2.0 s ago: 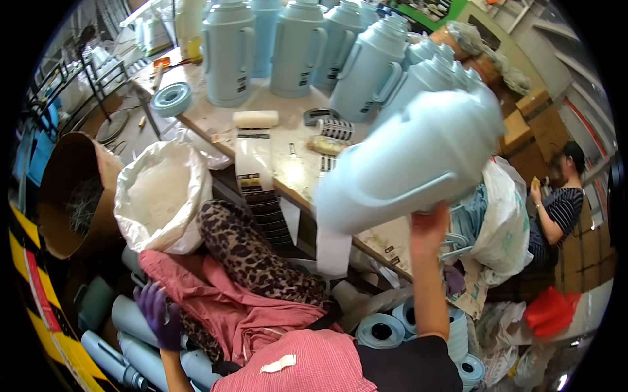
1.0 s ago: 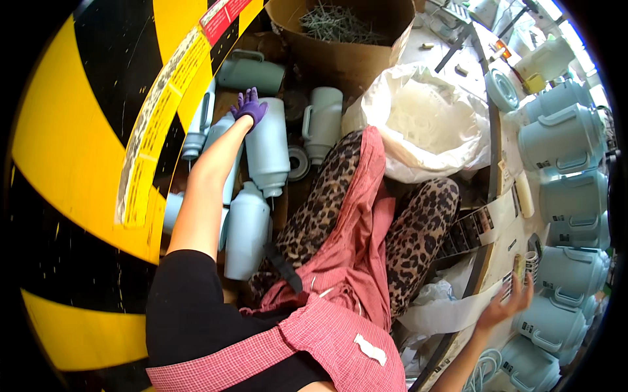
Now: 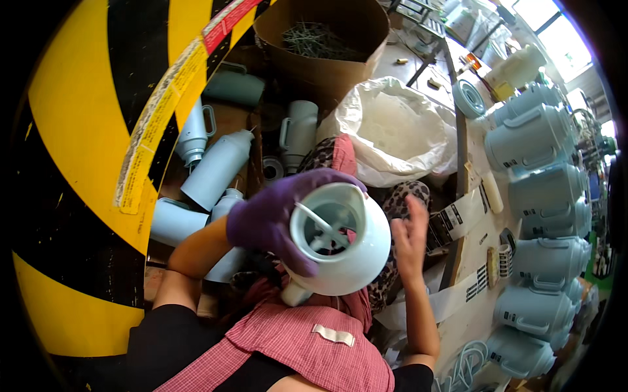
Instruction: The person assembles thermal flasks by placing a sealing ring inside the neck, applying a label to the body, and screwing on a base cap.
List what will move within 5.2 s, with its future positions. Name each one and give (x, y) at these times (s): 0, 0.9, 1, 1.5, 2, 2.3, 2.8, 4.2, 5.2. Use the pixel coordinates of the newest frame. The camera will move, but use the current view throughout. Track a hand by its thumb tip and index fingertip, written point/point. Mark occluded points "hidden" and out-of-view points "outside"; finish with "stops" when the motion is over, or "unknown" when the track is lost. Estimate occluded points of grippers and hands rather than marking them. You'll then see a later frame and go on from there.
light blue thermal flask: (339, 240) (393, 12) outside (362, 114) (366, 210) (370, 221) (377, 239) (378, 229) (372, 210)
white sealing ring: hidden hidden hidden hidden hidden (415, 181) (423, 204) hidden hidden
left hand: (315, 277)/(356, 179) (395, 39)/outside (374, 8)/outside (262, 123)/(276, 49) (355, 192)/(360, 186) (373, 192)/(368, 194) (380, 195)/(382, 183) (383, 261)/(368, 216) (395, 145)/(385, 143)
right hand: (392, 225)/(408, 201) (443, 114)/(466, 75) (433, 128)/(444, 100) (394, 140)/(390, 137) (404, 143)/(401, 141) (422, 187)/(417, 181) (422, 213)/(430, 214) (391, 256)/(397, 238) (486, 191)/(487, 177)

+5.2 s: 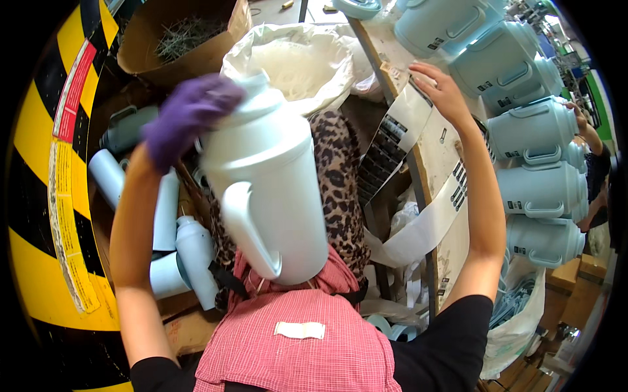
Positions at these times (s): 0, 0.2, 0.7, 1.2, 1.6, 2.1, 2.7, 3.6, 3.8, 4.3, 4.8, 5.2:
light blue thermal flask: (270, 181) (280, 186) (284, 182) (284, 182) (284, 182) (284, 182) (284, 182) (286, 183) (288, 183) (288, 186) (274, 176) (271, 188)
strip of black rectangular labels: (391, 137) (396, 130) (400, 136) (436, 137) (405, 133) (397, 138) stops
black rectangular label: hidden hidden hidden hidden hidden hidden (422, 106) (301, 245) (300, 244) (300, 240) (274, 234) hidden
left hand: (248, 101)/(247, 103) (288, 89)/(287, 75) (398, 133)/(384, 128) (427, 125)/(422, 127) (233, 125)/(245, 111) (213, 194)/(218, 181) (223, 201)/(228, 190) (293, 251)/(281, 231) (294, 251)/(287, 236) (290, 251)/(298, 246) (236, 99)/(242, 86) (243, 89)/(259, 81)
right hand: (417, 84)/(412, 69) (427, 91)/(426, 71) (424, 106)/(434, 95) (431, 99)/(440, 95) (420, 119)/(426, 110) (424, 115)/(428, 112) (427, 115)/(432, 113) (311, 237)/(314, 215) (310, 235)/(313, 217) (313, 214)/(326, 191) (461, 191)/(465, 183) (458, 184)/(461, 178)

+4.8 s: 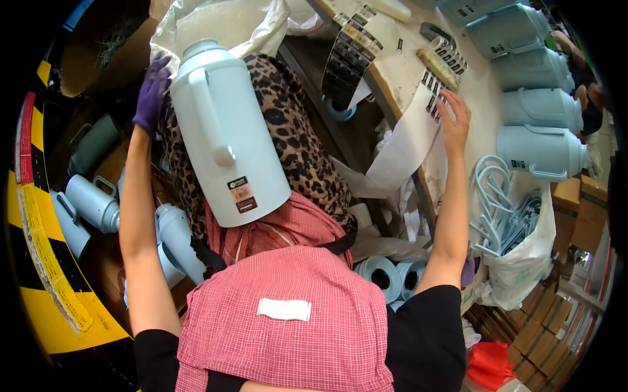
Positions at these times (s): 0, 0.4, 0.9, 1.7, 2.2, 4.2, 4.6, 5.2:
light blue thermal flask: (228, 135) (217, 146) (231, 139) (228, 137) (224, 136) (174, 107) (196, 93) (260, 164)
narrow black logo sticker: hidden (433, 98) (423, 109) (223, 95) (225, 89) hidden (121, 157) (169, 216)
round light blue base cap: hidden hidden hidden hidden hidden (417, 274) (313, 221) (417, 136)
left hand: (165, 73)/(169, 59) (156, 59)/(172, 45) (158, 60)/(160, 49) (197, 95)/(195, 97) (206, 94)/(202, 95) (108, 57)/(122, 42) (140, 146)/(125, 129) (147, 176)/(154, 153)
right hand: (436, 103)/(439, 93) (431, 97)/(434, 90) (431, 110)/(433, 108) (235, 86)/(239, 86) (232, 87)/(238, 86) (425, 270)/(430, 251) (321, 242)/(316, 213) (419, 231)/(434, 171)

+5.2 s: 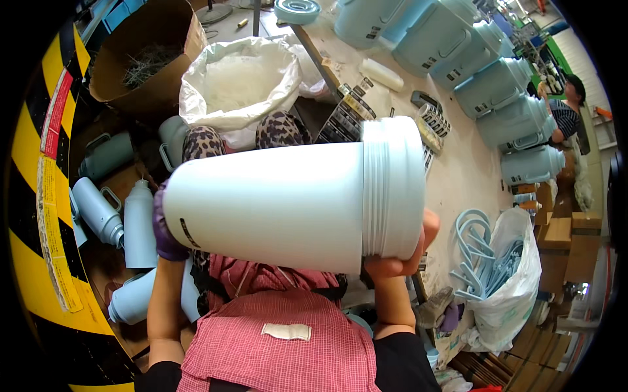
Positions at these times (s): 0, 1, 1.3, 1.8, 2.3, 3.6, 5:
light blue thermal flask: (270, 206) (234, 206) (233, 226) (217, 246) (247, 275) (224, 271) (391, 103)
narrow black logo sticker: (188, 232) hidden hidden hidden hidden hidden (383, 34)
light blue carrying handle: (471, 230) (465, 234) (526, 165) (254, 63) (222, 131) (212, 131) (356, 154)
left hand: (165, 198)/(174, 180) (155, 225)/(116, 109) (215, 295)/(150, 181) (244, 319)/(150, 227) (170, 229)/(174, 171) (155, 234)/(156, 191) (220, 163)/(229, 145)
right hand: (395, 262)/(407, 215) (490, 221)/(493, 217) (519, 212)/(537, 207) (345, 144)/(352, 100) (331, 174)/(324, 128) (252, 210)/(261, 141) (451, 118)/(441, 114)

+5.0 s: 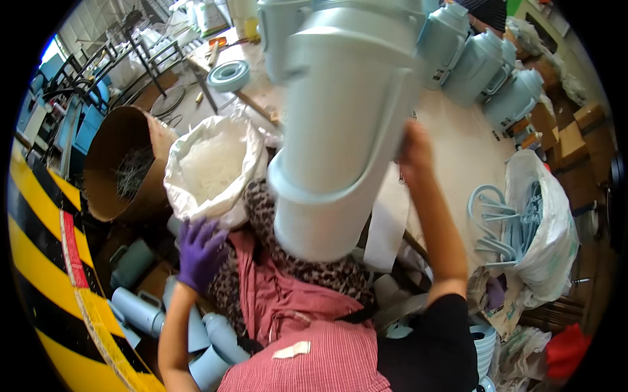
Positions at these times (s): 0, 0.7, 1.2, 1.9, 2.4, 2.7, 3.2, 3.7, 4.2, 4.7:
light blue thermal flask: (343, 127) (466, 89) stops
light blue thermal flask: (226, 338) (226, 338) (224, 341) (152, 307) (176, 322) (197, 312) (64, 156) (94, 174) (132, 266) (198, 249)
left hand: (223, 248)/(223, 232) (239, 248)/(240, 244) (232, 329)/(234, 328) (164, 319)/(159, 315) (167, 279)/(142, 227) (229, 306)/(176, 221) (74, 154)/(37, 159) (80, 170)/(67, 172) (126, 286)/(119, 288) (230, 284)/(197, 263)
right hand: (400, 115)/(389, 116) (392, 157)/(398, 143) (289, 240)/(279, 232) (211, 286)/(182, 272) (181, 285)/(169, 274) (210, 296)/(217, 276) (171, 194)/(154, 178) (196, 176)/(193, 176) (196, 180)/(197, 177) (220, 164)/(216, 153)

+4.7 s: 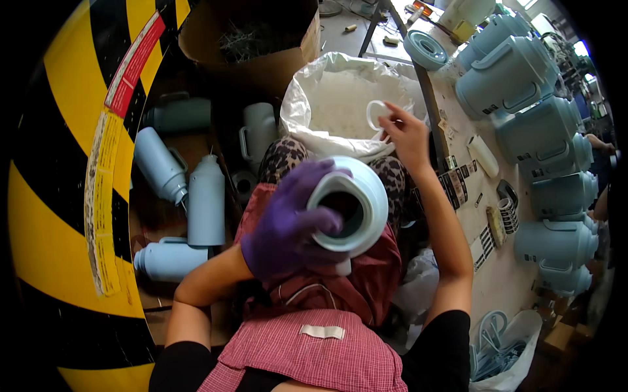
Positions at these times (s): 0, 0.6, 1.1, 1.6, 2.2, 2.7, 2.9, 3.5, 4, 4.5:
light blue thermal flask: (345, 208) (333, 238) (336, 223) (349, 224) (321, 218) (328, 204) (326, 203) (337, 205) (336, 206) (332, 208)
white sealing ring: (379, 116) (349, 241) hidden hidden hidden hidden hidden hidden hidden hidden
black rectangular label: hidden hidden hidden hidden hidden (464, 167) (465, 169) (443, 205) (340, 264) (329, 267)
left hand: (349, 268)/(336, 223) (322, 255)/(325, 256) (351, 254)/(331, 212) (365, 248)/(339, 209) (313, 237)/(304, 194) (353, 115)/(344, 115) (343, 110)/(340, 108) (302, 249)/(299, 220) (325, 271)/(324, 243) (313, 275)/(330, 276)
right hand: (380, 120)/(381, 106) (352, 248)/(343, 223) (361, 216)/(356, 195) (362, 233)/(367, 225) (470, 178)/(467, 167) (462, 172)/(469, 167) (465, 172)/(470, 167) (451, 210)/(454, 204) (351, 256)/(355, 248) (399, 262)/(405, 258)

